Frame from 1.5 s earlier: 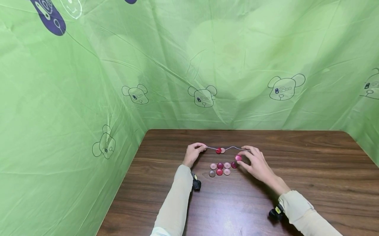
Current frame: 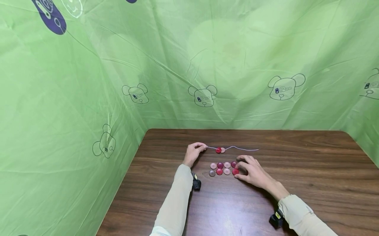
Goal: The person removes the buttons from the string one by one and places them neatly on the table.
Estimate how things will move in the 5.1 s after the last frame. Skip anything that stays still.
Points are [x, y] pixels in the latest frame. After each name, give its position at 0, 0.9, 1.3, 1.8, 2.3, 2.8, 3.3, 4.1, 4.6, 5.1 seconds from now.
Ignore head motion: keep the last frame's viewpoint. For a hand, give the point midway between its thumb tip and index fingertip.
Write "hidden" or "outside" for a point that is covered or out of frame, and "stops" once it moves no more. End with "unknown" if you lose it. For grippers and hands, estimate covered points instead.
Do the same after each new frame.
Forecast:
pale pink button: [223, 150] [223, 150] [223, 150] [223, 150] [223, 150] [223, 150] [223, 150] [227, 150] [231, 149] [235, 149]
thin lilac string: [232, 146] [233, 146] [232, 146] [228, 148] [227, 149] [213, 148] [213, 148] [224, 150] [226, 149] [229, 149]
right hand: [236, 175] [236, 167] [231, 159] [227, 153] [224, 151] [222, 151] [223, 152] [228, 151] [232, 150] [236, 150]

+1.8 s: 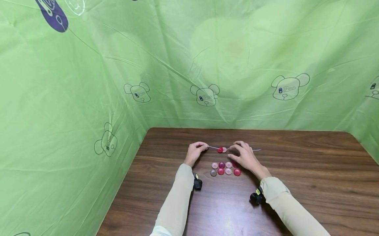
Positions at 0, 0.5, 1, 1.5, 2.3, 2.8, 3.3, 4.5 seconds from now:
pale pink button: [224, 149] [224, 149] [224, 149] [225, 150] [229, 150] [233, 149] [237, 149] [247, 148]
thin lilac string: [230, 148] [228, 149] [215, 148] [215, 148] [225, 150] [228, 149] [231, 149] [235, 148]
right hand: [229, 153] [226, 151] [224, 151] [225, 152] [230, 151] [233, 150] [238, 150] [248, 149]

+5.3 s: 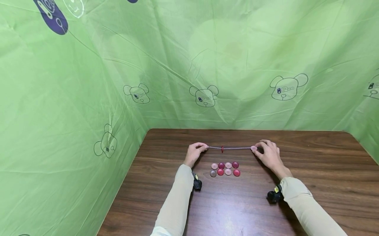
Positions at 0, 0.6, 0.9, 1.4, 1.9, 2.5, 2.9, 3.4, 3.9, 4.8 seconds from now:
pale pink button: [254, 148] [259, 148] [261, 148] [264, 148] [265, 147] [268, 147] [269, 147] [268, 145] [260, 148] [248, 157]
right hand: [255, 149] [260, 148] [263, 148] [266, 148] [267, 148] [269, 148] [271, 148] [270, 146] [261, 148] [249, 159]

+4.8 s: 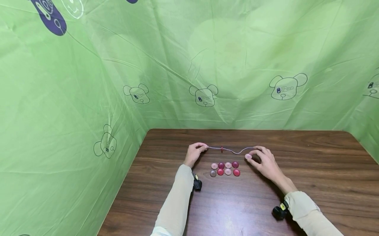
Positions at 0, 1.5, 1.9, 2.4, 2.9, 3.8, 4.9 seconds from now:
pale pink button: [248, 157] [242, 164] hidden hidden hidden hidden [242, 165]
red button: [221, 150] [221, 150] [221, 150] [221, 150] [221, 150] [222, 149] [233, 148]
thin lilac string: [233, 153] [233, 152] [233, 152] [230, 150] [227, 150] [218, 148] [227, 148]
right hand: [249, 158] [242, 164] [237, 156] [229, 153] [222, 150] [221, 150] [232, 150]

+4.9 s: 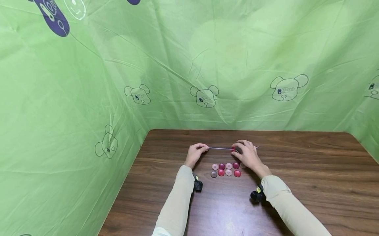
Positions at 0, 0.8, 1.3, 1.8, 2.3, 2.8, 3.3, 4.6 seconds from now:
red button: [233, 149] [241, 148] [247, 149] [252, 149] [257, 149] [262, 149] [265, 149] [265, 147]
thin lilac string: [228, 149] [233, 148] [234, 149] [235, 149] [235, 148] [236, 149] [237, 149] [235, 152]
right hand: [232, 151] [241, 150] [246, 150] [251, 151] [257, 150] [262, 150] [265, 150] [265, 147]

